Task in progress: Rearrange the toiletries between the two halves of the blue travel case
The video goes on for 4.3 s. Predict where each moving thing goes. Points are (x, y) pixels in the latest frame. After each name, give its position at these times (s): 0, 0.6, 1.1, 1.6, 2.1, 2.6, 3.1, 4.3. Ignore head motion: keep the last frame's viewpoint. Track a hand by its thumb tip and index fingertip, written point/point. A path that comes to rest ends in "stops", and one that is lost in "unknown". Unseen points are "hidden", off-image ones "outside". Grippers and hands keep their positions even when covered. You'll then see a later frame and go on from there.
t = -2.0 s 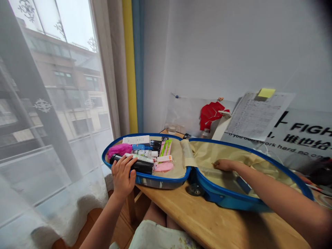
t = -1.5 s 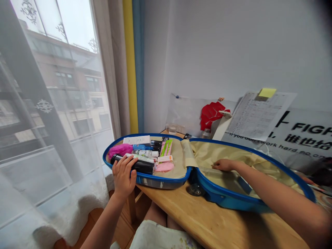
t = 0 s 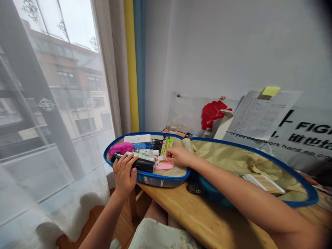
small thin metal tool: (166, 156) (171, 149) (172, 151) (172, 151) (169, 151) (169, 152) (167, 158) (169, 153)
right hand: (169, 160)/(168, 159) (168, 147)/(173, 150) (172, 150)/(170, 149) (172, 150)/(169, 147) (169, 150)/(167, 150) (169, 152)/(166, 151) (169, 160)/(166, 160) (172, 153)/(167, 150)

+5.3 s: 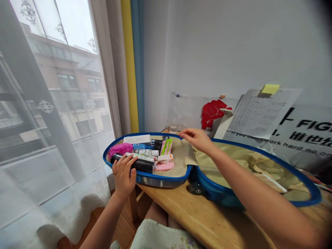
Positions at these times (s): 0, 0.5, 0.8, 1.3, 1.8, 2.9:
clear box of cotton swabs: (270, 182) (230, 162) (211, 153) (184, 139) (161, 147) (164, 148)
right hand: (181, 136)/(179, 137) (246, 177)/(250, 173) unknown

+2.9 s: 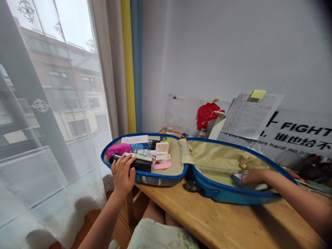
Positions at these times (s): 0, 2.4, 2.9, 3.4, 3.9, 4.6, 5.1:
blue travel case: (196, 169) (196, 169) (196, 170) (199, 176) (203, 177) (191, 164) (189, 163)
white box with blue curved line: (246, 181) (175, 150) stops
right hand: (242, 177)/(240, 172) (251, 192)/(247, 187) (249, 200)/(257, 208) (250, 216)/(257, 222) (253, 223)/(257, 228) (223, 191)/(231, 199) (266, 210)/(265, 190)

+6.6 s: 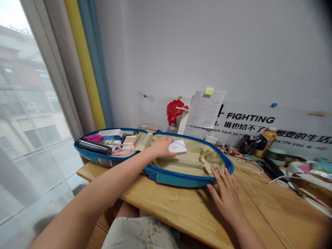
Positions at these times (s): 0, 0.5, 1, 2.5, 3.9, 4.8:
white box with blue curved line: (177, 147) (200, 169) stops
long white carton: (110, 133) (110, 133) (110, 133) (119, 125) (178, 157) (178, 165)
left hand: (175, 155)/(173, 140) (194, 178)/(194, 163) (195, 174)/(197, 162) (119, 129)/(119, 122) (181, 163)/(184, 151) (167, 171)/(175, 161)

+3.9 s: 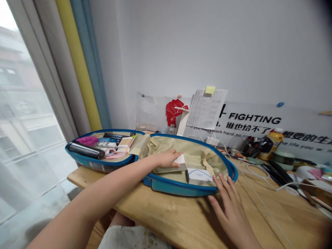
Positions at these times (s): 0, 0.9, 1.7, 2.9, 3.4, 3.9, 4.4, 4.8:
long white carton: (174, 163) (176, 171) (172, 168) stops
black cylindrical bottle: (86, 150) (86, 150) (86, 150) (173, 152) (177, 175) (176, 177) (176, 176) (171, 176)
left hand: (179, 167)/(182, 154) (165, 176)/(174, 165) (128, 140)/(135, 134) (163, 161)/(166, 145) (167, 180)/(170, 167) (166, 183)/(170, 172) (170, 182)/(171, 170) (143, 139)/(145, 136)

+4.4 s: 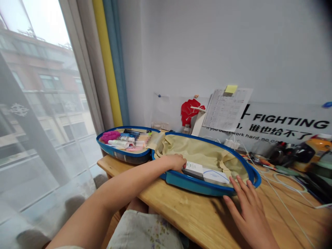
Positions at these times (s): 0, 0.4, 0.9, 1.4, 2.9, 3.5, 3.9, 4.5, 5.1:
small patterned white bottle: (127, 139) (128, 139) (130, 140) (132, 135) (185, 158) (182, 156) stops
white tube with pale cap: (118, 143) (118, 143) (118, 143) (118, 143) (118, 143) (120, 142) (121, 142) (137, 125) (184, 149)
left hand: (184, 178)/(184, 168) (159, 136)/(161, 134) (129, 142)/(132, 138) (133, 138)/(134, 135) (185, 159)/(185, 156) (129, 140)/(135, 137) (114, 146)/(122, 143) (133, 131)/(133, 125) (180, 152)/(183, 148)
right hand: (227, 196)/(230, 177) (227, 196)/(230, 177) (227, 197)/(230, 178) (227, 196)/(230, 177) (226, 197)/(230, 178) (227, 199)/(232, 179) (237, 194)/(229, 176) (235, 191)/(228, 174) (235, 191)/(227, 174)

